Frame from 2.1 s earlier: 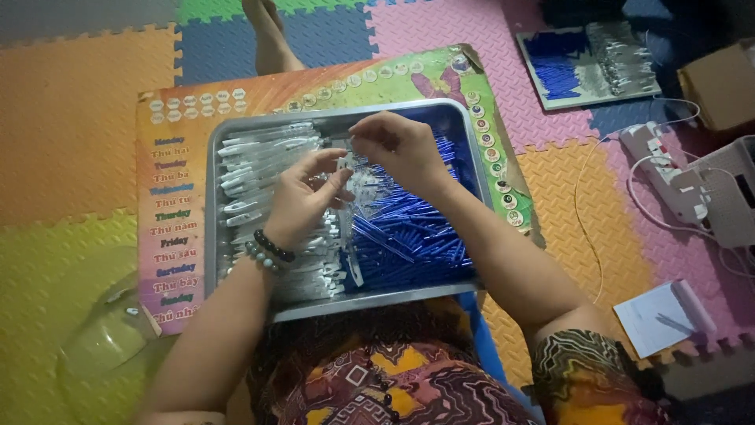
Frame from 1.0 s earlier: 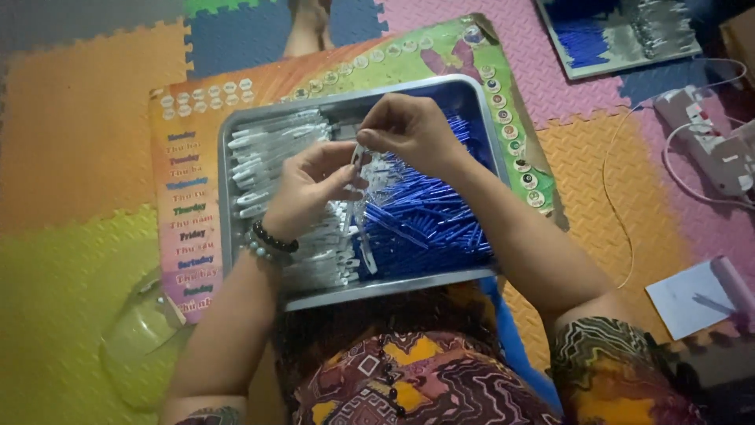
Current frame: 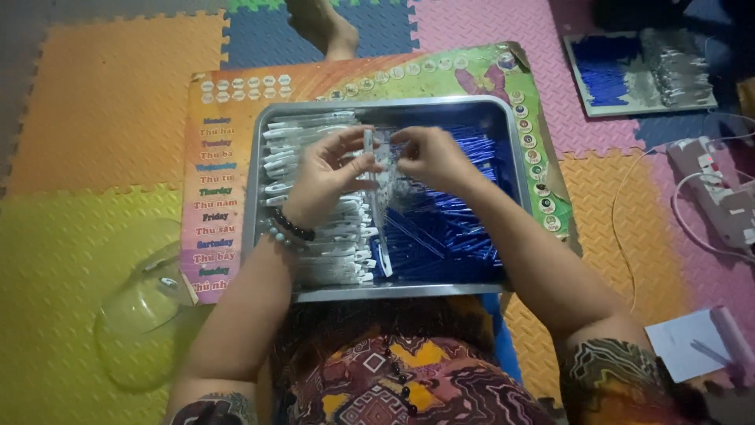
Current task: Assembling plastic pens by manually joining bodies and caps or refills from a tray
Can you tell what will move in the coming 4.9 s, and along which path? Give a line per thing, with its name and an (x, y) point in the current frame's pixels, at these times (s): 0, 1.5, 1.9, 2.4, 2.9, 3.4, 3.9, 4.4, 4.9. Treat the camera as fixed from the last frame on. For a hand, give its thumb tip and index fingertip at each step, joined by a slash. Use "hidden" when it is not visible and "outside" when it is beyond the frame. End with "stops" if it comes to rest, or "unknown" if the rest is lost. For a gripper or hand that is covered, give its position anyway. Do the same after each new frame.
clear pen barrel with white clip: (369, 163) (374, 164) (360, 143) (370, 153) (370, 158) (371, 156) (377, 165) (386, 172) (387, 174)
blue pen plunger: hidden hidden hidden hidden hidden (385, 125) (390, 133) (408, 107) (400, 120)
left hand: (372, 151)/(370, 124) (376, 158)/(372, 116) (360, 136)/(355, 104) (371, 143)/(369, 110) (373, 149)/(369, 115) (376, 148)/(373, 118) (379, 154)/(379, 123) (388, 170)/(392, 137) (388, 169)/(393, 142)
right hand: (403, 166)/(392, 145) (396, 147)/(396, 142) (420, 157)/(421, 156) (453, 215)/(455, 201) (431, 177)/(430, 171) (395, 134)/(386, 121) (396, 150)/(390, 132) (403, 118)/(409, 83) (401, 116)/(400, 97)

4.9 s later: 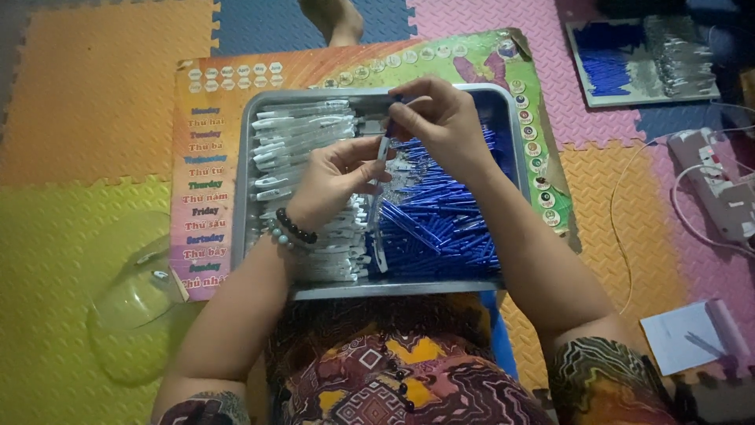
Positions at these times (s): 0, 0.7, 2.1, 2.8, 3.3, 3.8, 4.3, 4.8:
clear pen barrel with white clip: (380, 172) (378, 170) (126, 154) hidden hidden hidden hidden hidden
clear pen barrel with white clip: (377, 240) (377, 240) (377, 240) (377, 240) (371, 219) (383, 160) (379, 166) (369, 161)
blue pen plunger: (393, 118) (382, 130) (113, 102) hidden hidden hidden hidden hidden
left hand: (380, 167)/(386, 140) (376, 159)/(382, 140) (116, 142)/(125, 127) (163, 162)/(148, 149) (374, 253)/(377, 262) (382, 146)/(387, 127) (377, 151)/(386, 133) (366, 138)/(374, 117)
right hand: (394, 114)/(393, 95) (385, 124)/(377, 124) (413, 152)/(411, 145) (417, 177)/(418, 168) (401, 138)/(409, 132) (394, 115)/(397, 98) (385, 132)/(389, 122) (429, 125)/(425, 121)

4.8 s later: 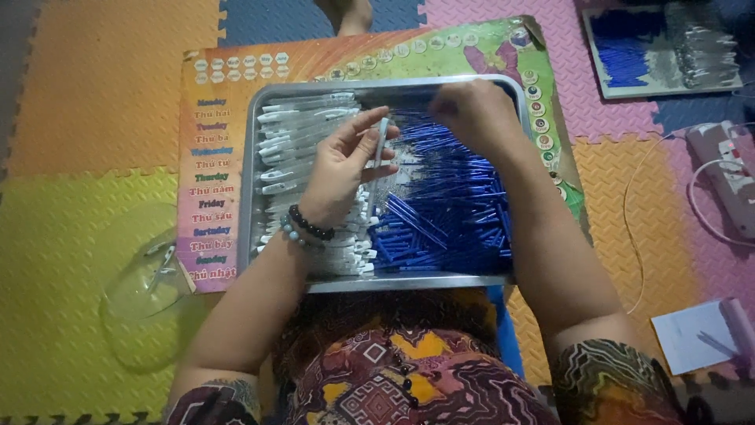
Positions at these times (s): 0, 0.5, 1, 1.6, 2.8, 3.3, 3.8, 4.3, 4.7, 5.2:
clear pen barrel with white clip: (379, 153) (380, 157) (381, 165) (389, 178) (373, 152) (374, 151) (383, 166) (381, 166) (386, 169) (388, 170)
thin blue ink refill: hidden (410, 97) (414, 103) (417, 114) hidden hidden hidden hidden hidden hidden
left hand: (376, 130)/(384, 109) (379, 141)/(383, 114) (382, 147)/(391, 121) (393, 160)/(404, 137) (364, 125)/(369, 94) (363, 124)/(370, 100) (387, 151)/(391, 129) (385, 149)/(389, 118) (389, 155)/(395, 130) (386, 154)/(393, 138)
right hand: (440, 117)/(436, 113) (444, 84)/(439, 86) (442, 78)/(437, 81) (432, 81)/(427, 81) (394, 199)/(407, 191) (403, 170)/(397, 161) (414, 93)/(413, 80) (401, 131)/(394, 102) (400, 120)/(405, 103) (409, 98)/(404, 93)

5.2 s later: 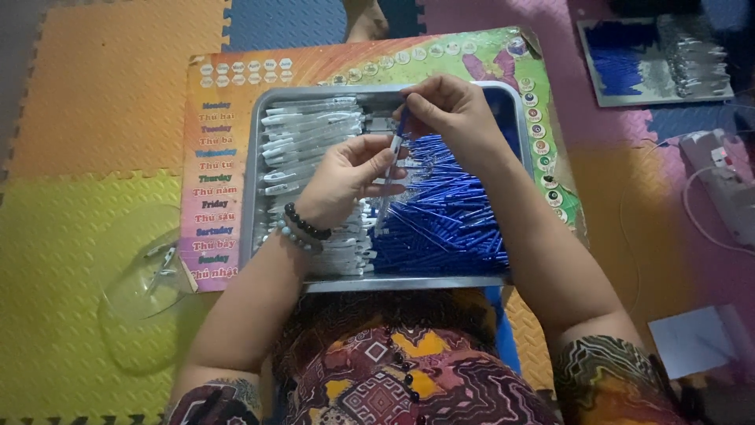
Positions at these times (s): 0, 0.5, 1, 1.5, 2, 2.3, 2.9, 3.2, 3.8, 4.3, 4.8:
clear pen barrel with white clip: (389, 172) (386, 174) (385, 172) (386, 173) (381, 163) (376, 158) (122, 199) hidden hidden hidden hidden
clear pen barrel with white clip: hidden hidden hidden hidden hidden hidden hidden hidden hidden (378, 151) (364, 158)
blue pen plunger: (402, 120) (395, 125) (392, 130) (394, 132) (380, 118) (369, 109) hidden hidden hidden hidden hidden
left hand: (387, 156)/(395, 141) (387, 147)/(393, 142) (384, 143)/(392, 142) (388, 145)/(395, 142) (378, 134)/(381, 129) (376, 128)/(369, 119) (120, 179)/(115, 189) (144, 216)/(139, 210) (329, 207)/(338, 197) (383, 137)/(383, 119) (369, 152)/(369, 130)
right hand: (410, 101)/(406, 96) (400, 114)/(394, 115) (397, 126)/(392, 124) (397, 129)/(389, 127) (392, 126)/(396, 123) (383, 140)/(385, 134) (407, 165)/(409, 163) (394, 188)/(403, 174) (395, 167)/(392, 160) (403, 131)/(407, 129) (376, 91)/(381, 85)

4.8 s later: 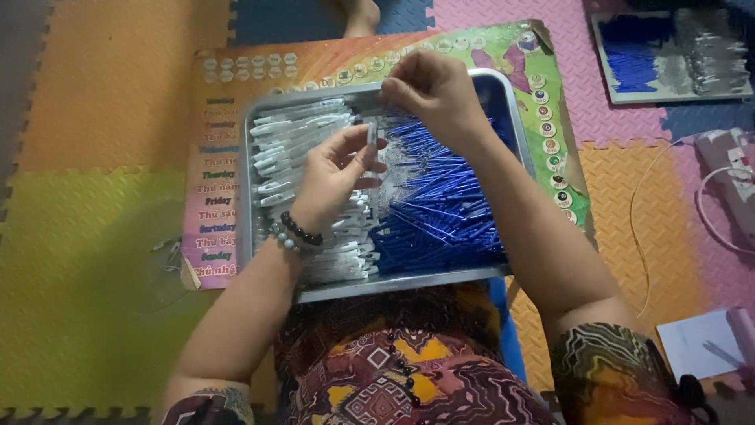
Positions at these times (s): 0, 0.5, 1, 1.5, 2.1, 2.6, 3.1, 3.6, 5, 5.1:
clear pen barrel with white clip: (370, 157) (395, 188) (400, 205) (392, 195) (407, 210) (408, 214) (402, 213) (404, 211) (397, 204) (397, 203)
thin blue ink refill: hidden hidden hidden (434, 203) (457, 139) (425, 171) hidden hidden hidden hidden
blue pen plunger: hidden hidden hidden hidden hidden hidden hidden (479, 177) (410, 138) (408, 142)
left hand: (375, 151)/(375, 129) (402, 172)/(398, 144) (406, 198)/(409, 169) (395, 177)/(396, 148) (408, 208)/(416, 177) (411, 212)/(420, 182) (409, 205)/(413, 166) (411, 200)/(414, 162) (402, 194)/(407, 166) (400, 194)/(406, 164)
right hand: (383, 90)/(388, 83) (401, 133)/(403, 129) (416, 175)/(411, 166) (464, 214)/(468, 207) (501, 115)/(504, 99) (439, 173)/(430, 146) (504, 206)/(501, 196) (479, 187)/(473, 166) (407, 131)/(423, 114) (405, 137)/(421, 116)

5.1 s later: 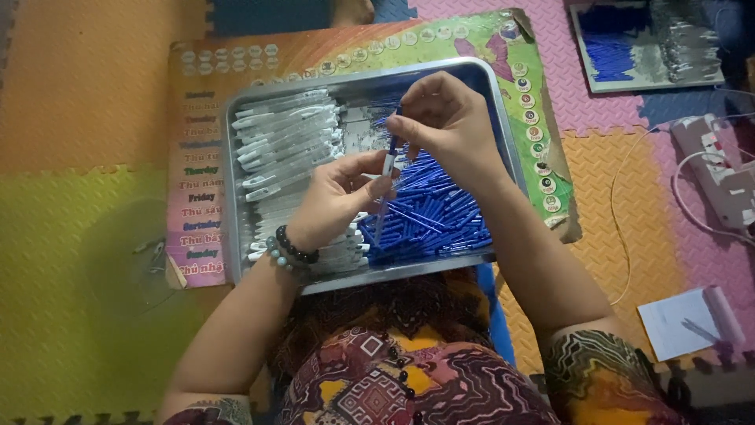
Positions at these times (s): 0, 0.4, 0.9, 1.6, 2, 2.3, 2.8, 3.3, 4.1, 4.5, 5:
clear pen barrel with white clip: (385, 195) (384, 195) (382, 195) (383, 203) (369, 191) (171, 162) (89, 250) hidden hidden hidden hidden
clear pen barrel with white clip: hidden hidden hidden hidden hidden hidden hidden hidden (354, 172) (349, 178) (366, 192)
blue pen plunger: (394, 132) (392, 142) (387, 141) (389, 155) (373, 147) (252, 180) (91, 225) hidden hidden hidden hidden
left hand: (387, 185)/(393, 155) (387, 180)/(390, 157) (381, 175)/(385, 153) (382, 179)/(389, 160) (367, 173)/(374, 153) (181, 149)/(156, 127) (95, 239)/(84, 231) (298, 220)/(312, 205) (356, 158)/(362, 146) (352, 154)/(353, 137) (368, 172)/(375, 157)
right hand: (391, 127)/(407, 105) (395, 122)/(394, 112) (394, 127)/(385, 128) (392, 154)/(389, 151) (395, 134)/(392, 132) (415, 153)/(410, 149) (404, 162)/(404, 161) (382, 191)/(389, 187) (407, 138)/(404, 137) (411, 142)/(411, 138) (402, 132)/(396, 127)

